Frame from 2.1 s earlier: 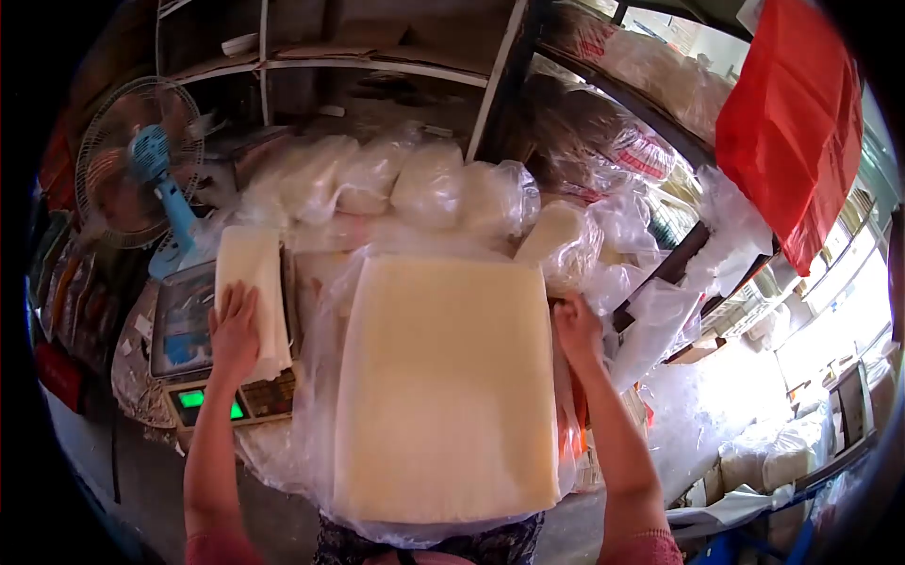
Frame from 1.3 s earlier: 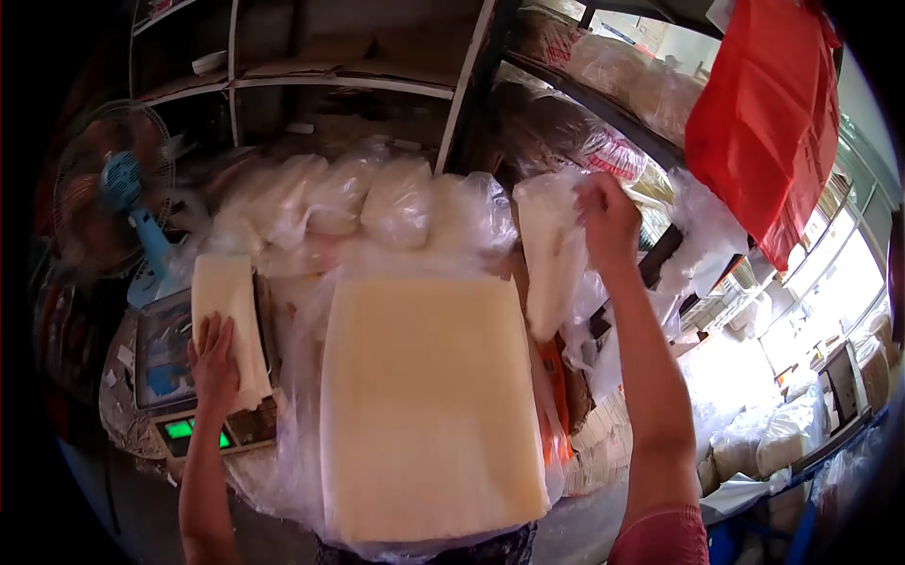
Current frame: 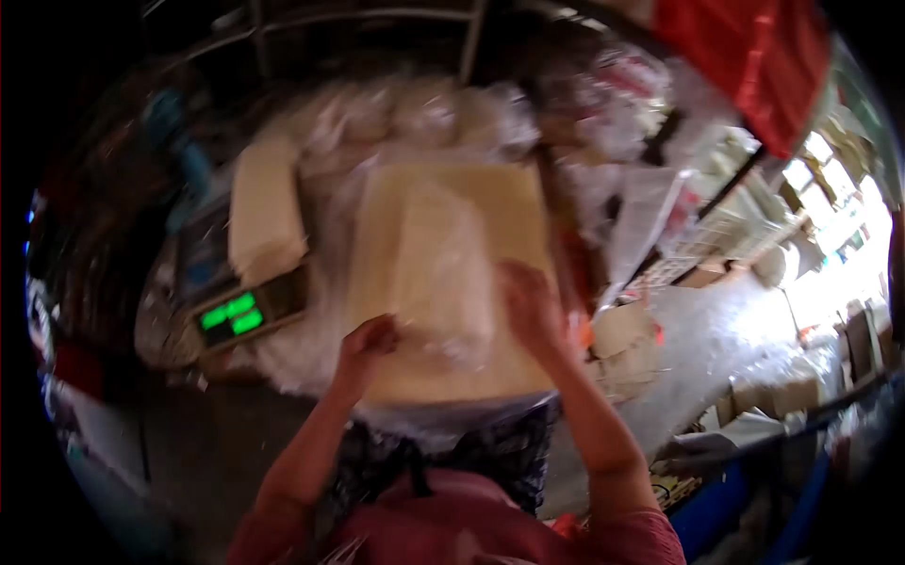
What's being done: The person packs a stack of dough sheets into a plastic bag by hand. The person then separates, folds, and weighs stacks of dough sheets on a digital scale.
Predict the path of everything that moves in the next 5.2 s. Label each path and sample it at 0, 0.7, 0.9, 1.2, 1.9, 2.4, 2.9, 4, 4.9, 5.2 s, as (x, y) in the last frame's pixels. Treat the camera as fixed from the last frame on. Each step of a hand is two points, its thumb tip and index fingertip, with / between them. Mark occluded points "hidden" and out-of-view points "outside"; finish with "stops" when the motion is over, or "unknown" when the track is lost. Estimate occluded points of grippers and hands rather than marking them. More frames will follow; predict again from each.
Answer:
clear plastic bag: (445, 275) (427, 282) (428, 292) (424, 289) (433, 281) (438, 277) (436, 277) (433, 294) (435, 291) (424, 287)
stack of folded dough sheets: (444, 271) (436, 274) (436, 274) (436, 274) (436, 274) (436, 274) (436, 274) (437, 273) (434, 287) (429, 307)
left hand: (388, 335)/(389, 319) (432, 383)/(426, 379) (433, 408)/(430, 402) (420, 390)/(430, 373) (423, 364)/(430, 357) (438, 365)/(442, 358) (436, 368)/(443, 356) (472, 404)/(475, 395) (408, 328)/(429, 324) (363, 235)/(384, 226)
right hand: (511, 293)/(502, 272) (479, 387)/(476, 376) (465, 395)/(459, 383) (453, 406)/(448, 399) (467, 402)/(461, 382) (447, 394)/(451, 371) (451, 412)/(450, 396) (446, 411)/(450, 385) (475, 364)/(489, 318) (497, 401)/(479, 369)

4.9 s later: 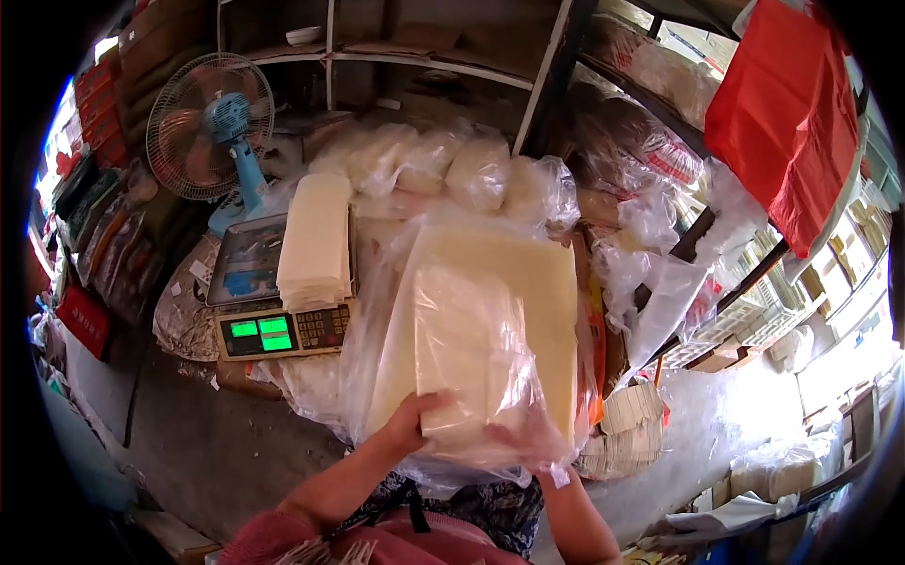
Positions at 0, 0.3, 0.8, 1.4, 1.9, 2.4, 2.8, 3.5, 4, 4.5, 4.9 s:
clear plastic bag: (474, 360) (467, 357) (453, 287) (444, 311) (441, 280) (648, 217) (637, 235) stops
stack of folded dough sheets: (468, 353) (462, 371) (584, 430) (327, 288) (224, 274) (227, 275) stops
folded dough sheet: hidden hidden hidden hidden hidden (222, 256) (220, 223) (278, 200) (316, 242) stops
left hand: (440, 388)/(458, 386) (417, 300)/(436, 293) (413, 246)/(405, 235) (293, 372)/(290, 315) (205, 290)/(209, 270) (205, 283)/(196, 278) (207, 274)/(201, 260) (252, 228)/(237, 199) (291, 243)/(275, 216) (385, 427)/(372, 390) (386, 429)/(404, 412)
right hand: (495, 429)/(515, 390) (510, 464)/(496, 433) (613, 505)/(622, 447) (418, 425)/(444, 335) (501, 336)/(508, 298) (656, 248)/(672, 223) (560, 328)/(563, 291) (530, 379)/(528, 353) (531, 379)/(529, 353) (422, 440)/(415, 426) (483, 399)/(484, 384)

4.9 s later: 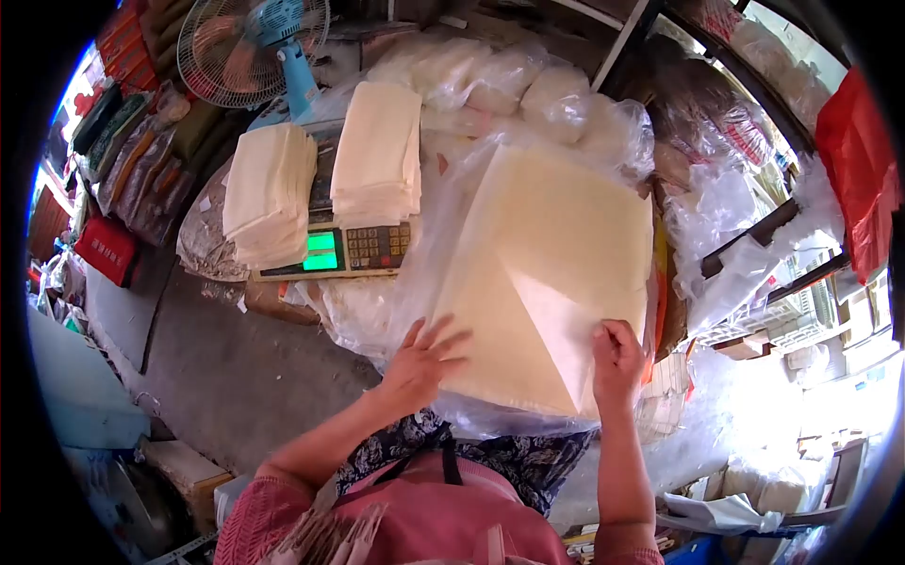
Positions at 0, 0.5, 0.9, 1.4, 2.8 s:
large flat dough sheet: (554, 271) (625, 247) (743, 199) (567, 288) (560, 264)
left hand: (441, 371)/(465, 353) (522, 374)/(529, 337) (556, 331)/(565, 282) (479, 323)/(501, 305) (472, 336)/(489, 306)
right hand: (561, 351)/(564, 335) (674, 312)/(674, 316) (795, 255)/(789, 248) (585, 421)/(573, 403) (529, 352)/(548, 309)

